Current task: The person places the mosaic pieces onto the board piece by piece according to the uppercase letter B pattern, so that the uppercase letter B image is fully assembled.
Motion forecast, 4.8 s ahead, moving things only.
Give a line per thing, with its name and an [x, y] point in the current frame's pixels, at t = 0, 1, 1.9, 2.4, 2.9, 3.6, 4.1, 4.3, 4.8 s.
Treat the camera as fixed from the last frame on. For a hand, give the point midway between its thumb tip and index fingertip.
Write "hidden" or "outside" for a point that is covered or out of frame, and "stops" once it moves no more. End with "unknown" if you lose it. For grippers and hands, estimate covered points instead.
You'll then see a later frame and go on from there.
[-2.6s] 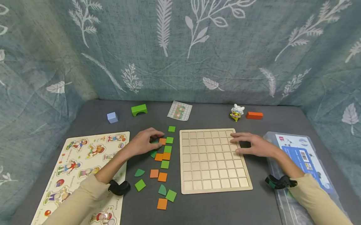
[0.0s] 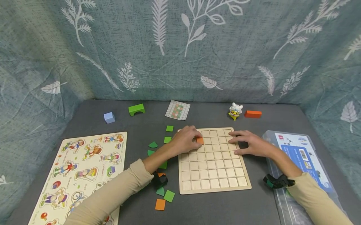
light green square tile: [170, 128] [170, 128] [169, 128] [190, 129] [208, 139] stops
left hand: [195, 141] [171, 129] [163, 129] [184, 130] [201, 140] [202, 140] [202, 140] [193, 135] [147, 144]

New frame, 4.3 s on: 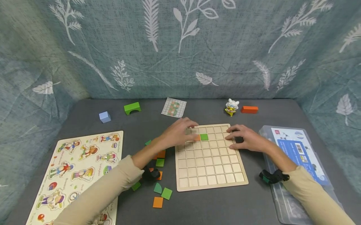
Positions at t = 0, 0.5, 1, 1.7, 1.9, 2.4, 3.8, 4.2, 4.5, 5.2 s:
dark green quarter-circle tile: [148, 142] [148, 142] [148, 142] [149, 143] [160, 134] [210, 135] stops
left hand: [189, 132] [144, 142] [145, 141] [145, 143] [156, 135] [202, 132] [205, 140] [168, 139] [147, 151] [148, 152]

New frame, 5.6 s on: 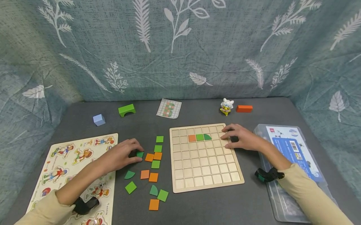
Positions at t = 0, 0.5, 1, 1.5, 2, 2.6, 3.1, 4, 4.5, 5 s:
dark green quarter-circle tile: [140, 154] [177, 145] [211, 147] [211, 150] stops
light green square tile: [160, 139] [160, 139] [160, 139] [160, 139] [160, 139] [160, 139] [160, 139] [160, 139] [160, 138] [192, 146]
left hand: [137, 155] [174, 147] [206, 147] [206, 149] [204, 153] [200, 154] [154, 135] [153, 139] [155, 137] [185, 147]

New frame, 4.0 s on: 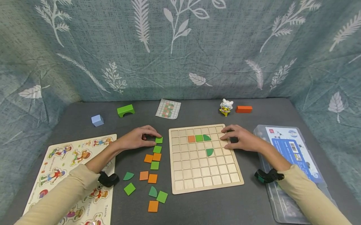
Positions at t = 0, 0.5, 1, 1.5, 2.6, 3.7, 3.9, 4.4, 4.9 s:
light green square tile: [159, 140] [159, 139] [191, 147] stops
light green square tile: [157, 149] [157, 149] [157, 149] [157, 149] [157, 149] [159, 145] [170, 144] [201, 154] [202, 153]
left hand: [152, 140] [154, 138] [184, 148] [187, 148] [148, 153] [152, 147] [163, 146] [194, 155] [197, 155]

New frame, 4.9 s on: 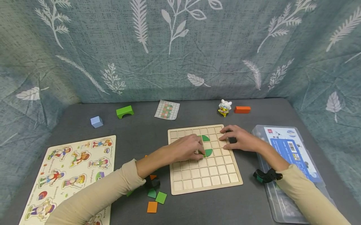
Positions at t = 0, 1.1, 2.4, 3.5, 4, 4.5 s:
orange square tile: [147, 160] [147, 160] [179, 155] [194, 154] stops
left hand: [196, 155] [142, 159] [173, 156] [187, 156] [162, 154] [147, 162]

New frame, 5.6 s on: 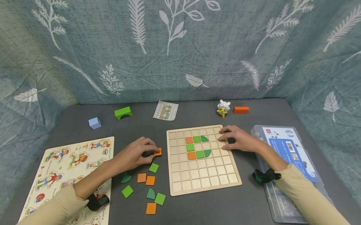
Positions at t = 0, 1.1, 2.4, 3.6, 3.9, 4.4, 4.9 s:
orange square tile: [158, 152] [206, 146] stops
light green square tile: [153, 167] [153, 167] [153, 167] [184, 165] [193, 163] stops
left hand: [152, 152] [199, 148] [145, 164] [177, 166] [186, 165] [187, 165] [183, 165]

